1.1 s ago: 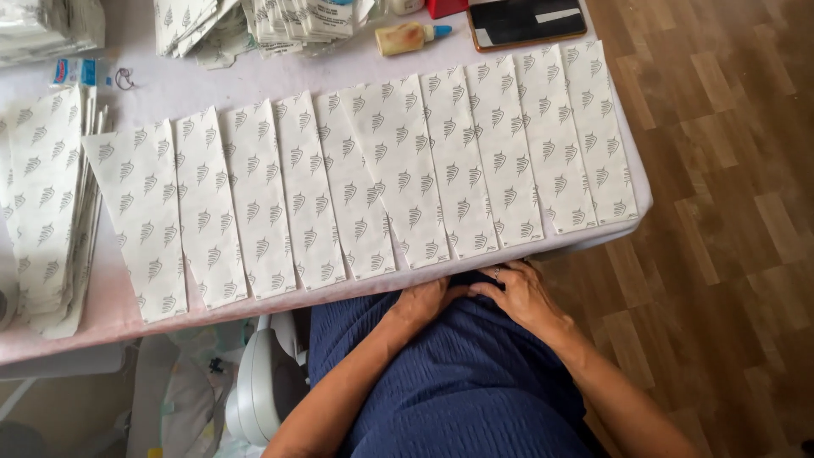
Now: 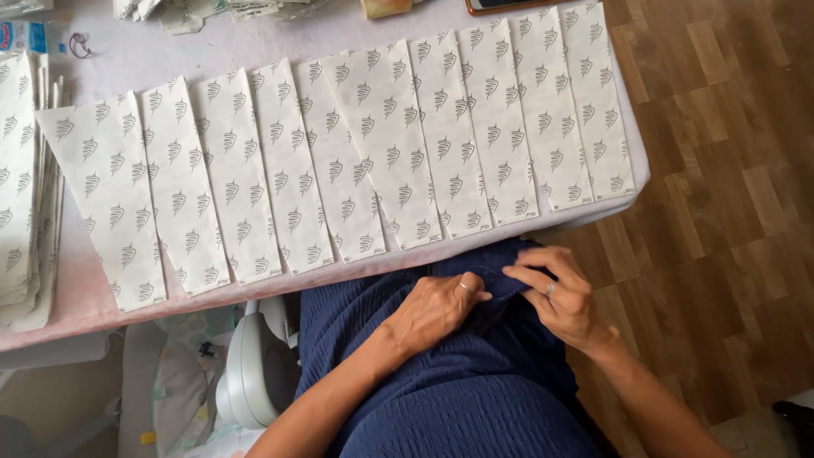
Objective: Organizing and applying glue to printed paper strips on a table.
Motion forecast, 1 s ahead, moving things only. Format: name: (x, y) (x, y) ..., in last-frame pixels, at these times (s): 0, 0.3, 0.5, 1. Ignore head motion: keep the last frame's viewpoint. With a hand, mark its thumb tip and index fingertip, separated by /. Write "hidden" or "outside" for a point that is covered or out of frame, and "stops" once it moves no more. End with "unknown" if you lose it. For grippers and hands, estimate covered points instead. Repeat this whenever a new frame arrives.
left hand: (484, 290)/(471, 292) (423, 282)/(403, 298) (389, 272)/(370, 295) (406, 254)/(374, 282)
right hand: (515, 282)/(505, 271) (498, 281)/(509, 261) (511, 258)/(519, 240) (479, 288)/(491, 288)

